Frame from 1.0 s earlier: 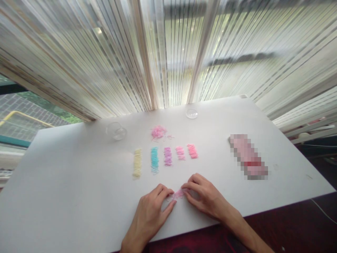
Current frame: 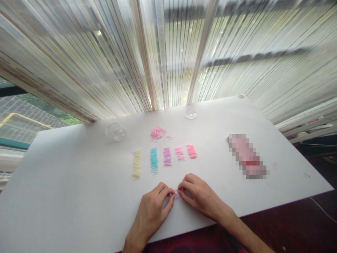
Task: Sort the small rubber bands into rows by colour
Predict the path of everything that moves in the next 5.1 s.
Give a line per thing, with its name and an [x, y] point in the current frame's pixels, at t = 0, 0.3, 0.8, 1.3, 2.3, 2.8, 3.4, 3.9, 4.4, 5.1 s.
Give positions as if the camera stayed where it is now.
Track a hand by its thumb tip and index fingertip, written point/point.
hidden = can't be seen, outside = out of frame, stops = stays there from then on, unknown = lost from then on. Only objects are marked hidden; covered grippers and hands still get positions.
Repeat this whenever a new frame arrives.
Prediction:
pink rubber band: hidden [181, 183] [182, 181] [183, 180] [195, 154] hidden hidden hidden hidden hidden
pink rubber band: hidden hidden hidden hidden hidden hidden hidden hidden [179, 192] [196, 159]
left hand: [171, 196]/[175, 197] [169, 195]/[172, 194] [177, 184]/[180, 182] [178, 182]/[180, 180] [171, 184]/[173, 184] [172, 191]/[174, 189] [169, 193]/[171, 192] [170, 198]/[173, 192] [171, 195]/[175, 194] [170, 193]/[174, 193]
right hand: [181, 192]/[180, 193] [185, 184]/[182, 184] [187, 181]/[185, 182] [187, 180]/[185, 180] [198, 154]/[195, 153] [202, 163]/[199, 162] [199, 165]/[195, 163] [195, 172]/[191, 170] [183, 194]/[179, 195] [200, 158]/[197, 157]

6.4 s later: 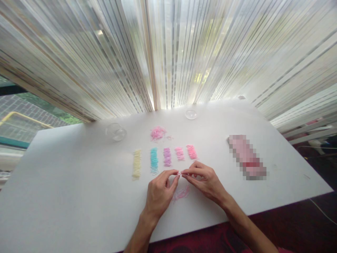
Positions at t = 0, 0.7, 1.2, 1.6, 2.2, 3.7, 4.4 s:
pink rubber band: [180, 174] [178, 171] [195, 158] [195, 159] [194, 162] stops
left hand: [177, 176]/[178, 172] [174, 176]/[175, 174] [173, 180]/[175, 179] [172, 184]/[174, 183] [169, 189]/[171, 189] [169, 191]/[171, 192] [168, 192]/[170, 192]
right hand: [184, 174]/[180, 174] [182, 172]/[180, 173] [198, 158]/[196, 158] [198, 157]/[197, 155] [199, 164]/[194, 163] [200, 160]/[198, 162] [199, 162]/[198, 165]

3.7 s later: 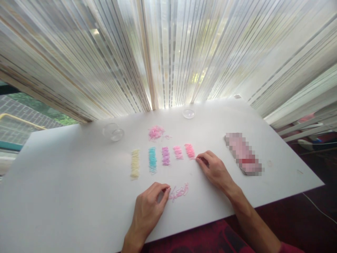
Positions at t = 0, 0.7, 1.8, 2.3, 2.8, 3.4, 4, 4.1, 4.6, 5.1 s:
purple rubber band: hidden hidden hidden hidden hidden [173, 188] [171, 186] [171, 179] [167, 165] [166, 168]
left hand: [168, 189]/[170, 190] [167, 190]/[169, 191] [187, 173]/[188, 162] [182, 176]/[183, 166] [167, 195]/[170, 193] [168, 192]/[170, 195] [161, 190]/[164, 191] [158, 189]/[161, 191] [156, 192]/[159, 193] [162, 201]/[166, 199]
right hand: [198, 159]/[196, 161] [197, 160]/[196, 163] [200, 161]/[198, 163] [199, 160]/[197, 161] [195, 172]/[190, 171] [177, 187]/[175, 188] [174, 184]/[174, 188] [173, 179]/[172, 183] [170, 164]/[168, 166] [189, 185]/[184, 185]

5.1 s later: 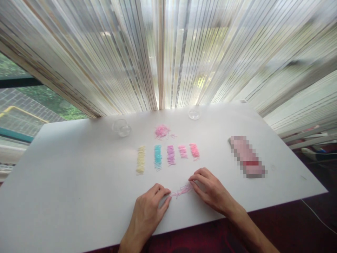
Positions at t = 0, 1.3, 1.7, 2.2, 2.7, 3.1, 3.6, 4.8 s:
light pink rubber band: hidden hidden hidden hidden hidden [174, 185] [175, 185] [186, 160]
left hand: [167, 197]/[170, 195] [169, 190]/[171, 189] [168, 191]/[171, 191] [168, 191]/[171, 192] [168, 188]/[169, 189] [167, 191]/[169, 190] [170, 188]/[171, 190] [171, 190]/[172, 190]
right hand: [193, 183]/[189, 182] [194, 161]/[190, 161] [191, 161]/[187, 162] [190, 157]/[186, 158] [197, 166]/[192, 164] [187, 182]/[183, 180] [180, 184]/[178, 185] [191, 159]/[188, 160]

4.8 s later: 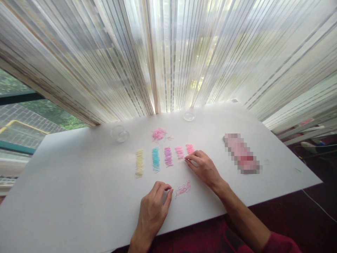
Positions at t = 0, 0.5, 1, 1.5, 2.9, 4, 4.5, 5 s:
purple rubber band: hidden hidden hidden hidden [180, 187] [178, 181] [168, 165] hidden
left hand: [169, 190]/[171, 191] [172, 194]/[174, 194] [175, 196]/[176, 199] [172, 196]/[174, 200] [176, 189]/[179, 189] [175, 182]/[178, 182] [165, 165]/[166, 164] [163, 172]/[163, 169]
right hand: [187, 159]/[185, 160] [185, 166]/[181, 166] [188, 164]/[184, 164] [192, 174]/[186, 174] [189, 185]/[185, 186] [186, 180]/[184, 181] [190, 178]/[186, 177] [180, 176]/[177, 178]

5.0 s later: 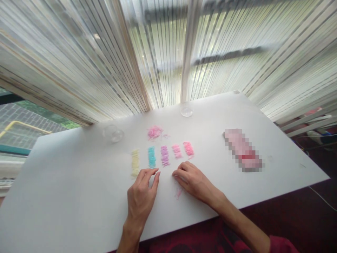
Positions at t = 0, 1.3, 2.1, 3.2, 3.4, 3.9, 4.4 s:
purple rubber band: [173, 176] [163, 163] hidden hidden hidden hidden hidden
pink rubber band: hidden hidden hidden [178, 183] [178, 183] [191, 159] [190, 158]
left hand: [158, 173]/[158, 169] [159, 164]/[161, 162] [172, 195]/[175, 197] [173, 188]/[175, 188] [173, 187]/[174, 186] [171, 186]/[172, 182] [169, 187]/[171, 185]
right hand: [176, 177]/[174, 178] [189, 175]/[184, 175] [187, 187]/[182, 185] [184, 184]/[180, 183] [184, 183]/[181, 183] [195, 161]/[191, 161] [196, 158]/[192, 158]

